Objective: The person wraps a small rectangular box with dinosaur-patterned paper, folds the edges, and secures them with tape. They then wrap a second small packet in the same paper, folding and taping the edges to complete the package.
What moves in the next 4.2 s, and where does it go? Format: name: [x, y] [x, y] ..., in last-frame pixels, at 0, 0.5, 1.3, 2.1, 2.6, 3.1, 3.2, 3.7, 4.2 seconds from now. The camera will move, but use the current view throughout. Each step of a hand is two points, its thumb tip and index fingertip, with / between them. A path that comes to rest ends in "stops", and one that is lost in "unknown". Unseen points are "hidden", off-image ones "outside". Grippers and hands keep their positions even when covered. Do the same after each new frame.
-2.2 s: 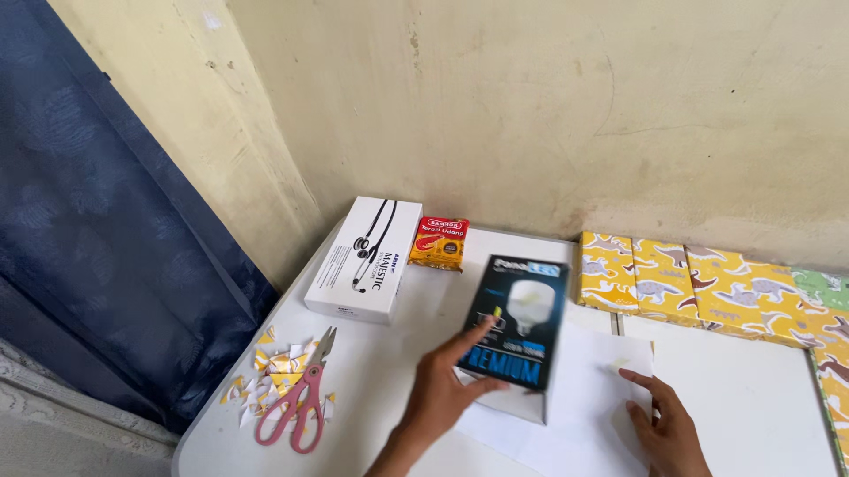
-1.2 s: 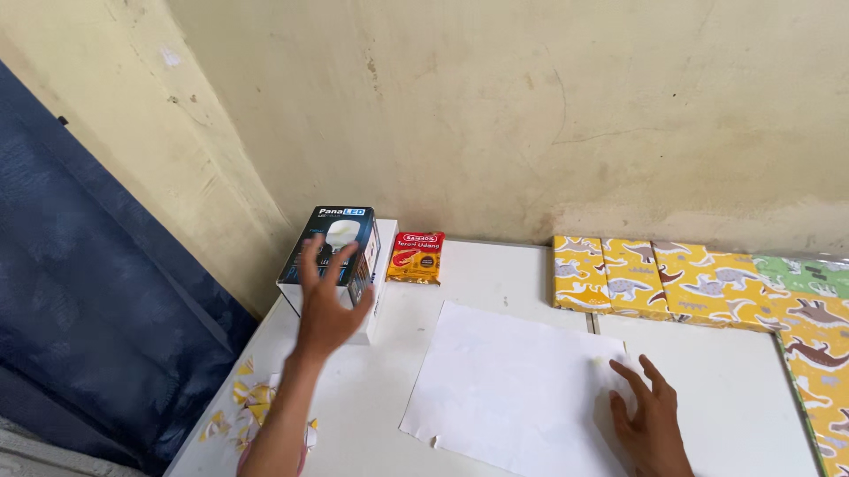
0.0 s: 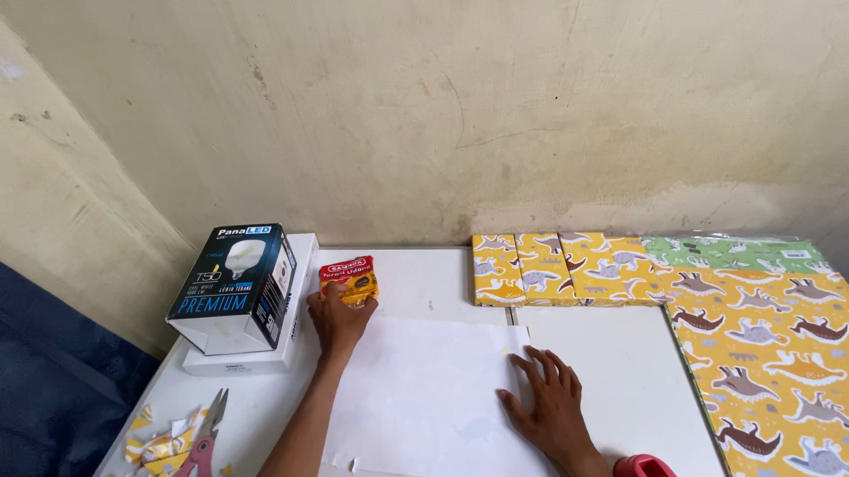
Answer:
red and yellow shrimp paste packet: [349, 282] [419, 377] [431, 401] [431, 401] [431, 401] [431, 401] [431, 401] [431, 401] [450, 440]
cut sheet of dinosaur wrapping paper with white back: [431, 397] [431, 397] [431, 397] [435, 417] [434, 397] [430, 389] [427, 390] [410, 406] [442, 444]
left hand: [375, 306]/[345, 290] [432, 418]/[408, 389] [366, 389]/[337, 355] [390, 399]/[396, 375] [417, 406]/[409, 389] [417, 405]/[410, 376] [403, 395]/[394, 368] [387, 401]/[388, 373] outside/[441, 456]
right hand: [503, 397]/[513, 354] [501, 401]/[512, 363] [516, 391]/[534, 355] [514, 392]/[497, 370] [486, 411]/[470, 386] [475, 427]/[458, 397] [470, 427]/[456, 396] [441, 472]/[446, 397] [464, 471]/[455, 396]

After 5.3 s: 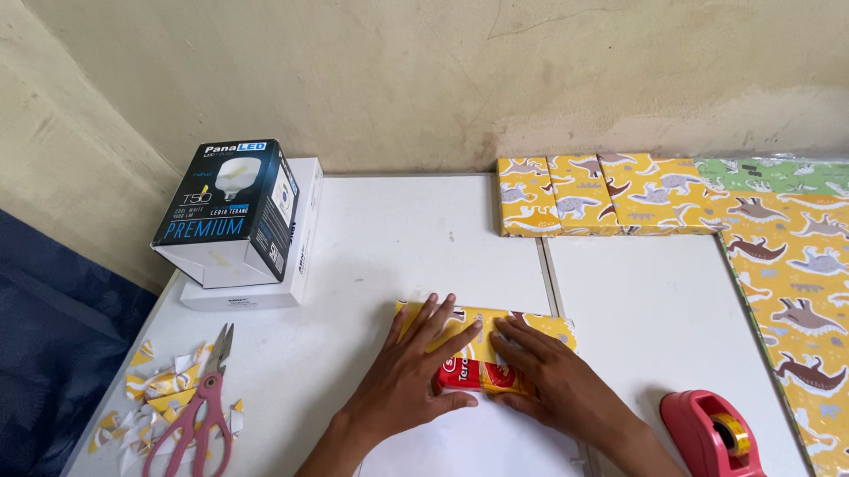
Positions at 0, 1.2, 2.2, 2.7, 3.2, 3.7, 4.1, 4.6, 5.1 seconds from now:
left hand: [472, 403]/[471, 324] [472, 389]/[473, 339] [481, 386]/[475, 351] [480, 388]/[473, 369] [482, 392]/[479, 329] [482, 393]/[479, 331] [482, 396]/[479, 332] [484, 393]/[480, 332] [483, 389]/[483, 335]
right hand: [496, 400]/[492, 334] [496, 394]/[486, 330] [497, 393]/[481, 337] [496, 390]/[482, 344] [496, 391]/[487, 342] [489, 392]/[490, 322] [490, 394]/[488, 323] [559, 336]/[541, 292] [529, 367]/[515, 319]

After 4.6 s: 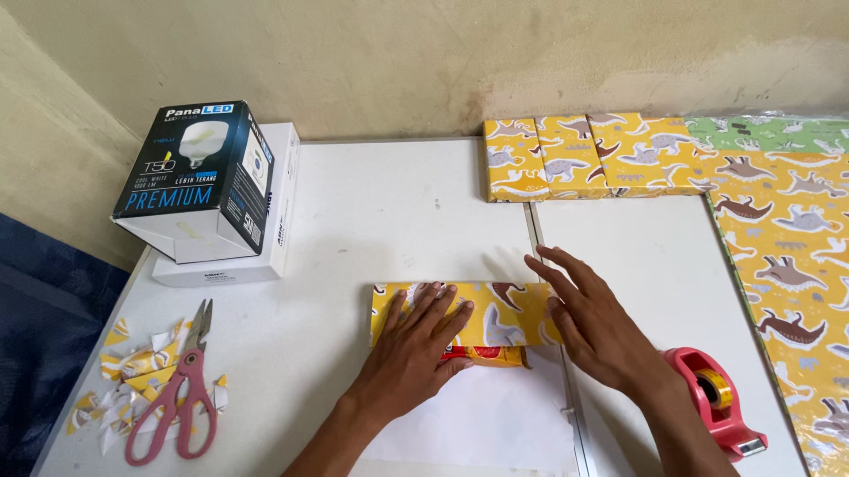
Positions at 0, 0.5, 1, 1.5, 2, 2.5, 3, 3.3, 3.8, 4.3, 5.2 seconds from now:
cut sheet of dinosaur wrapping paper with white back: [470, 375] [468, 373] [468, 374] [467, 374] [475, 367] [474, 356] stops
pink tape dispenser: [708, 400] [708, 400] [708, 400] [708, 400] [708, 400] [712, 400] [690, 342] [675, 286] [665, 286] [665, 286] [654, 302]
left hand: [471, 366]/[467, 305] [471, 362]/[469, 307] [467, 363]/[470, 309] [469, 362]/[465, 315] [463, 357]/[466, 330] [456, 358]/[465, 322] stops
right hand: [547, 306]/[528, 262] [517, 338]/[502, 290] [492, 371]/[479, 325] [497, 366]/[473, 333] [505, 368]/[490, 333] [735, 447]/[753, 401] [704, 393]/[723, 348] [683, 328]/[706, 295] [708, 292]/[692, 294] [732, 307]/[700, 301] [727, 320]/[705, 328]

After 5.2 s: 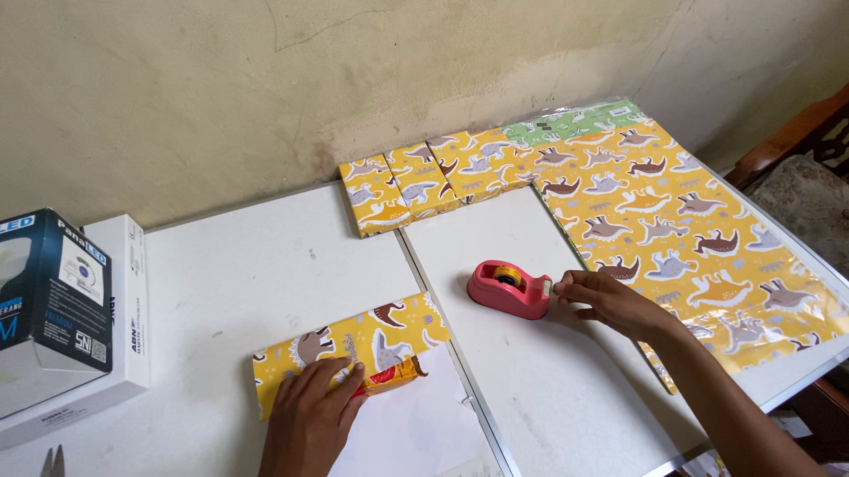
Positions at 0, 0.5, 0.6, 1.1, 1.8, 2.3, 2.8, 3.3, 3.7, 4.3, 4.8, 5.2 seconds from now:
red and yellow shrimp paste packet: [375, 379] [377, 379] [377, 379] [377, 380] [360, 389] [351, 389] [364, 379] [352, 387] [352, 385] [352, 388] stops
cut sheet of dinosaur wrapping paper with white back: [373, 397] [372, 399] [372, 399] [374, 401] [365, 412] [360, 410] [361, 408] [358, 408] [357, 405] [357, 405] [359, 404] [364, 405]
left hand: [362, 405]/[360, 368] [362, 404]/[360, 370] [362, 405]/[360, 370] [362, 404]/[360, 368] [355, 401]/[348, 382] [353, 398]/[341, 363] [352, 395]/[352, 376] [351, 397]/[342, 355] [352, 396]/[342, 354] [353, 391]/[347, 355] [347, 391]/[350, 366] [346, 396]/[351, 365]
right hand: [562, 284]/[554, 296] [562, 288]/[555, 297] [561, 288]/[553, 298] [571, 299]/[559, 307] [384, 373]/[381, 379] [374, 372]/[399, 370] [375, 376]/[401, 383] [378, 373]/[391, 372] [373, 372]/[385, 369] [369, 371]/[380, 377] [373, 374]/[383, 379] [387, 377]/[393, 381]

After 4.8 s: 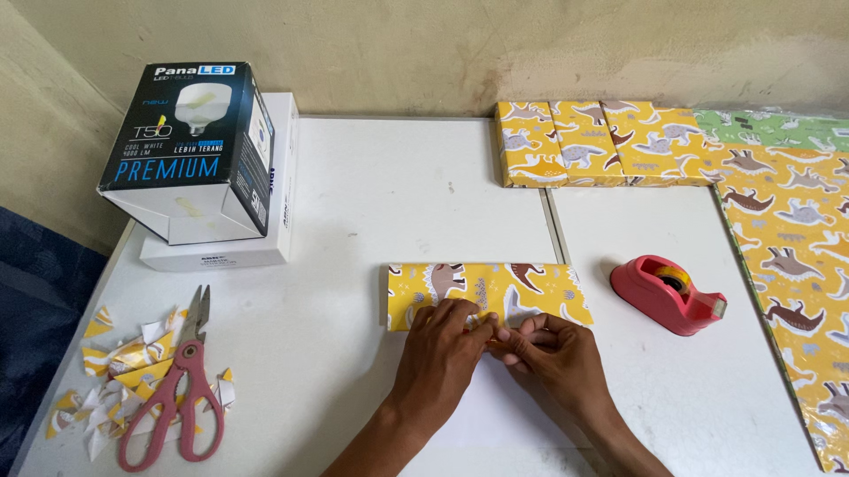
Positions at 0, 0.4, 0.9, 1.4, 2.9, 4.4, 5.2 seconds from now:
red and yellow shrimp paste packet: [494, 346] [494, 341] [501, 339] [504, 342] [515, 348] [520, 358] [520, 358]
cut sheet of dinosaur wrapping paper with white back: [487, 358] [487, 360] [487, 360] [488, 362] [488, 356] [472, 347] [472, 347]
left hand: [482, 341]/[491, 318] [477, 345]/[491, 317] [473, 346]/[488, 319] [476, 345]/[488, 325] [487, 355]/[493, 331] [687, 337]/[687, 311] [680, 332]/[678, 308]
right hand: [506, 333]/[513, 342] [513, 340]/[516, 346] [517, 350]/[515, 352] [511, 369]/[516, 338] [601, 335]/[609, 308] [701, 306]/[672, 304] [706, 316]/[684, 315]

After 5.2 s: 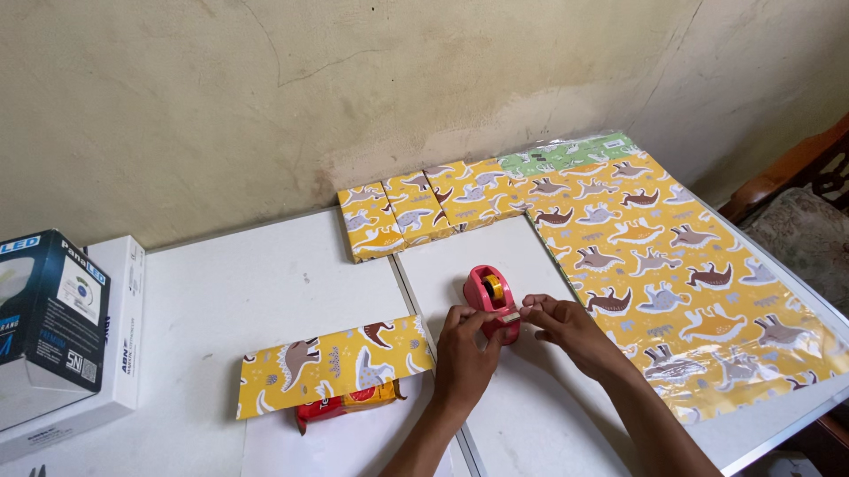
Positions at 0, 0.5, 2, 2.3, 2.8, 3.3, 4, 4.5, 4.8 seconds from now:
red and yellow shrimp paste packet: [348, 403] [348, 403] [348, 403] [348, 403] [348, 403] [353, 397] [366, 395] stops
small piece of clear tape: hidden [516, 329] [516, 344] [465, 365] [378, 375] stops
left hand: [502, 334]/[496, 315] [504, 330]/[495, 314] [470, 321]/[479, 293] [419, 329]/[426, 319] [376, 372]/[378, 368] [366, 370]/[368, 371] [376, 377]/[377, 376] [373, 378]/[360, 363] [372, 380]/[361, 365]
right hand: [527, 313]/[518, 318] [529, 325]/[520, 337] [525, 351]/[518, 359] [472, 377]/[464, 374] [389, 383]/[379, 382] [390, 413]/[378, 375] [392, 406]/[382, 380] [391, 407]/[383, 380] [384, 413]/[385, 376]

